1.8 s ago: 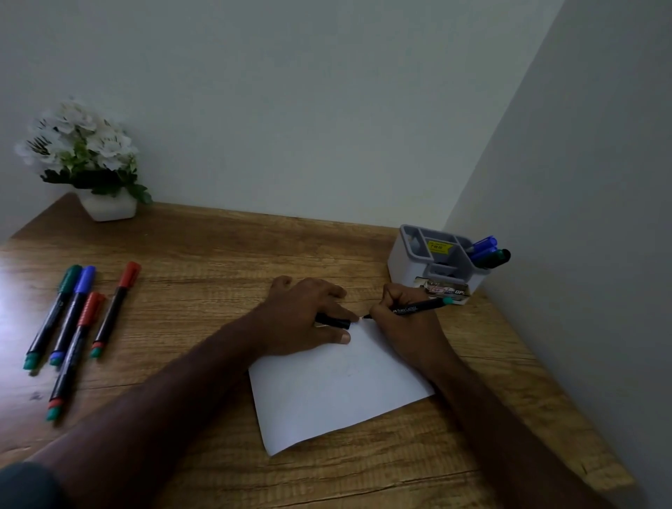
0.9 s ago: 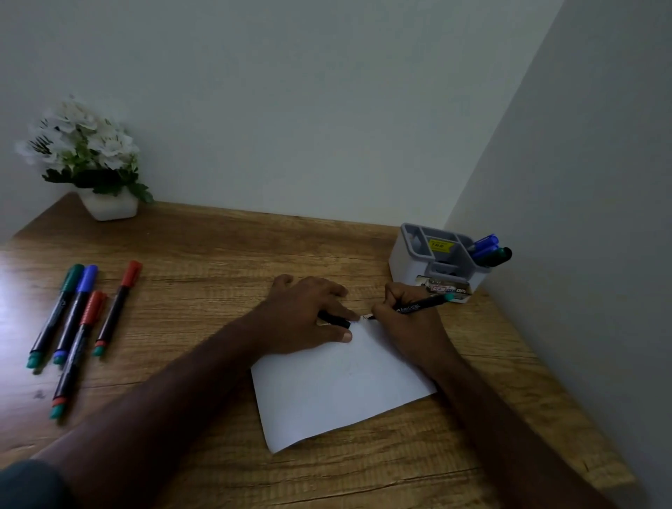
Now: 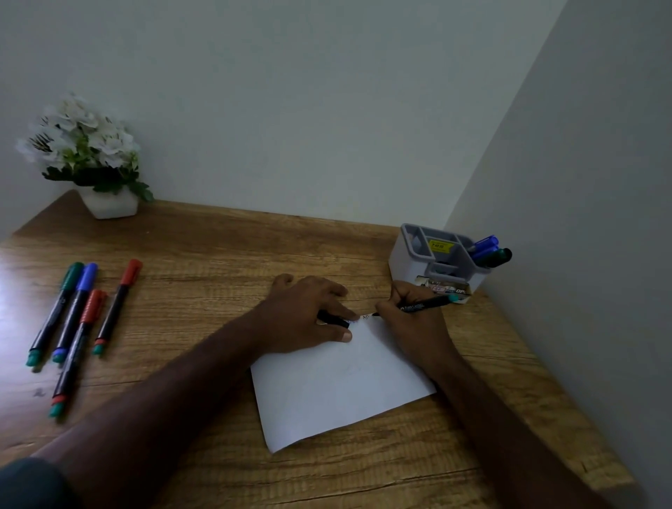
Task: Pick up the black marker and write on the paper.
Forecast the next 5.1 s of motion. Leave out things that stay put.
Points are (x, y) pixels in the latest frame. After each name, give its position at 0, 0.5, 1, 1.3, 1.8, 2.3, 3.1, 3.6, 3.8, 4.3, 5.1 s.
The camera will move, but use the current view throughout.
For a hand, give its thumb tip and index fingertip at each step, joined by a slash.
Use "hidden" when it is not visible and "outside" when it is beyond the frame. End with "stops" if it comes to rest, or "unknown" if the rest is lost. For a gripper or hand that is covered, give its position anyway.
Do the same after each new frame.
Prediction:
black marker: (418, 306) (417, 305) (418, 304) (418, 303) (421, 303) (422, 303) (426, 304) (420, 310) (419, 309) (401, 305) (513, 196)
black marker cap: (334, 319) (333, 319) (334, 320) (334, 319) (334, 319) (334, 320) (331, 319) (339, 293) (341, 294) hidden hidden
left hand: (351, 329)/(358, 312) (351, 330)/(358, 312) (351, 329)/(358, 312) (352, 329)/(359, 312) (351, 330)/(358, 312) (351, 330)/(358, 312) (342, 316)/(342, 300) (340, 294)/(343, 293) (343, 296)/(347, 295) (354, 306)/(359, 307) (415, 239)/(414, 236)
right hand: (379, 304)/(392, 318) (381, 303)/(392, 316) (381, 303)/(393, 316) (382, 302)/(396, 314) (382, 302)/(396, 313) (386, 302)/(397, 313) (389, 292)/(392, 297) (389, 303)/(392, 311) (388, 302)/(391, 307) (374, 303)/(377, 306) (510, 201)/(512, 193)

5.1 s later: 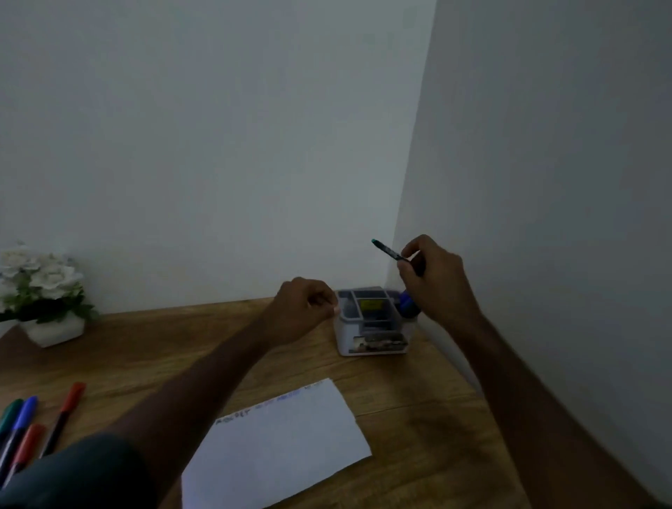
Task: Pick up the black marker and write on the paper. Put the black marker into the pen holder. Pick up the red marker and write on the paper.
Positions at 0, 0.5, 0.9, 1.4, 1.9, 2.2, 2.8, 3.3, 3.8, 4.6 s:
black marker: (400, 258) (405, 281) (407, 284) stops
red marker: (61, 422) (61, 422) (61, 422) (61, 422) (62, 406) (122, 384) (207, 393) (255, 411) (280, 407) (246, 408)
left hand: (336, 307)/(336, 304) (355, 304)/(355, 303) (342, 300)/(341, 301) (168, 361)/(160, 372) outside (32, 421)/(41, 409) (158, 398)/(170, 394) (198, 413)/(206, 395) (198, 429)/(218, 394) (195, 429)/(213, 380)
right hand: (402, 261)/(403, 254) (396, 273)/(405, 277) (393, 251)/(391, 269) (181, 358)/(192, 368) (28, 441)/(39, 437) (105, 402)/(104, 376) (162, 401)/(190, 393) (245, 417)/(243, 397) (238, 411)/(224, 408) (185, 432)/(208, 442)

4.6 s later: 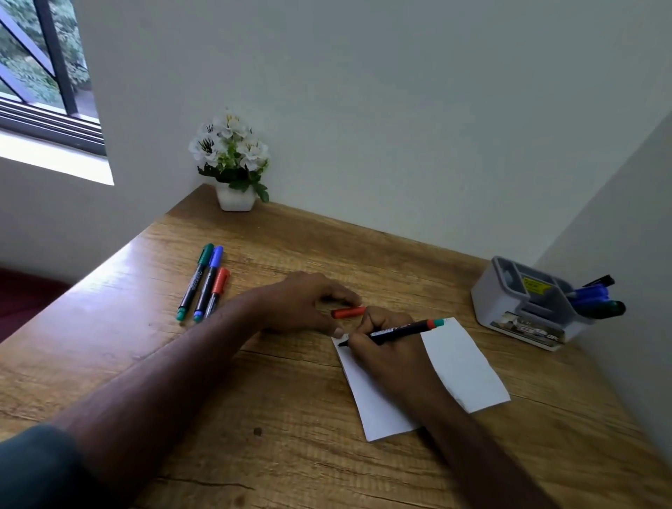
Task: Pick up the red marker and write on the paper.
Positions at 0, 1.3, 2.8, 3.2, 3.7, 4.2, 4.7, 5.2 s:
red marker: (393, 333) (393, 332) (399, 329) (403, 328) (404, 328) (403, 327) (408, 328) (409, 327)
right hand: (345, 330)/(362, 347) (343, 328)/(366, 349) (348, 325)/(367, 343) (356, 326)/(371, 343) (359, 325)/(374, 341) (359, 326)/(375, 341) (364, 327)/(380, 345) (365, 326)/(379, 343)

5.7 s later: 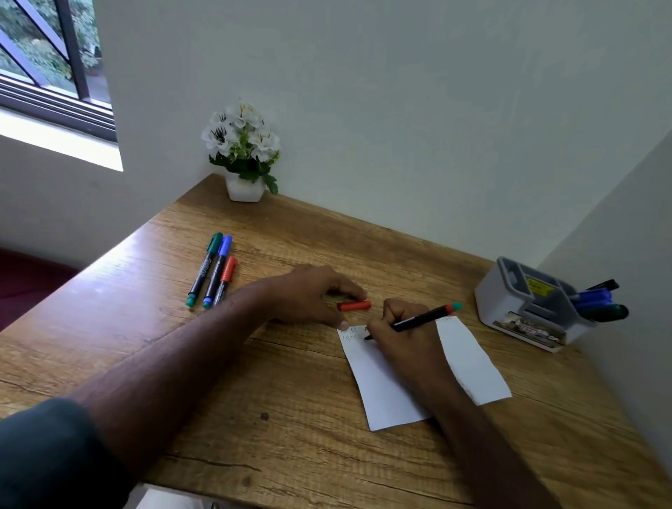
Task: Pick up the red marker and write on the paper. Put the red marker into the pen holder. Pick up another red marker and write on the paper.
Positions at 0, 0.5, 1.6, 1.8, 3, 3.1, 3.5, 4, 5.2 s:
red marker: (415, 321) (443, 316) (425, 306) (434, 293) hidden hidden (547, 286) stops
red marker: (223, 285) (223, 285) (223, 285) (223, 285) (223, 285) (223, 285) (223, 285) (221, 302) (354, 288)
left hand: (349, 323)/(369, 288) (354, 298)/(359, 293) (370, 301)/(379, 306) (386, 300)/(389, 304) (474, 286)/(468, 293) (471, 283)/(465, 291) (424, 270)/(414, 280) (207, 258)/(200, 268) (335, 281)/(343, 284)
right hand: (370, 320)/(387, 336) (412, 301)/(403, 311) (394, 298)/(403, 311) (396, 294)/(400, 295) (530, 287)/(536, 291) (534, 274)/(539, 279) (464, 249)/(466, 258) (216, 296)/(229, 293) (346, 286)/(342, 285)

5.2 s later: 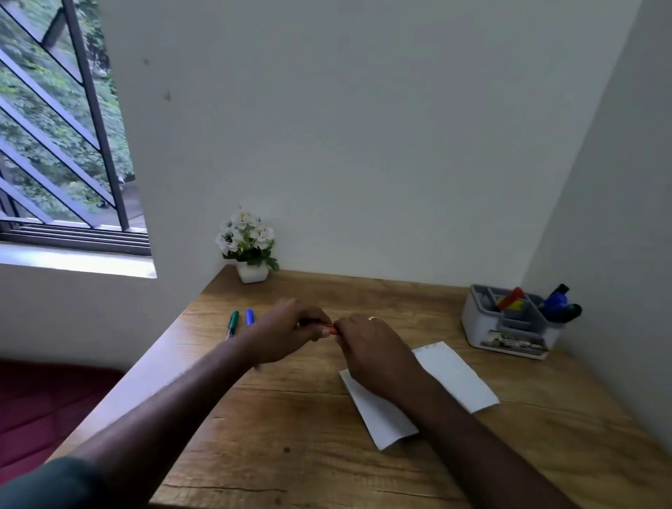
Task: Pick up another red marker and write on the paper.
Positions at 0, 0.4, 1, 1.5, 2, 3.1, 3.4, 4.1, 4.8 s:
red marker: (349, 334) (366, 331) (423, 347) (418, 357) (412, 358) (414, 358) (413, 357) (418, 355) (418, 356)
left hand: (327, 330)/(335, 331) (340, 328)/(346, 331) (367, 348)/(367, 338) (364, 364)/(372, 332) stops
right hand: (338, 332)/(336, 332) (355, 328)/(355, 320) (393, 321)/(391, 338) (385, 362)/(387, 366) (376, 360)/(383, 370) (378, 359)/(389, 369) (377, 359)/(387, 368) (383, 358)/(392, 365) (383, 357)/(391, 366)

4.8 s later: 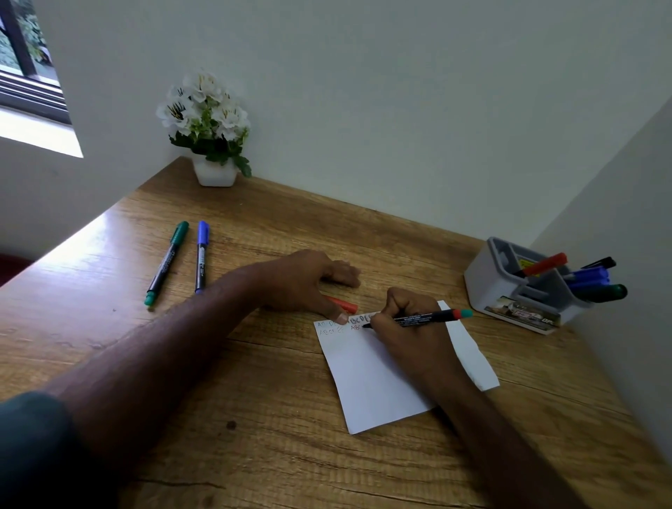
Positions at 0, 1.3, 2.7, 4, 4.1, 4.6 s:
red marker: (419, 319) (423, 317) (447, 309) (424, 306) (424, 306) (481, 221)
left hand: (348, 315)/(364, 275) (349, 317)/(364, 276) (349, 309)/(359, 284) (384, 299)/(383, 297) (387, 299)/(384, 297) (416, 278)/(408, 272)
right hand: (372, 312)/(382, 327) (378, 311)/(389, 325) (402, 299)/(407, 311) (381, 296)/(386, 301) (381, 295)/(387, 298) (476, 246)/(467, 234)

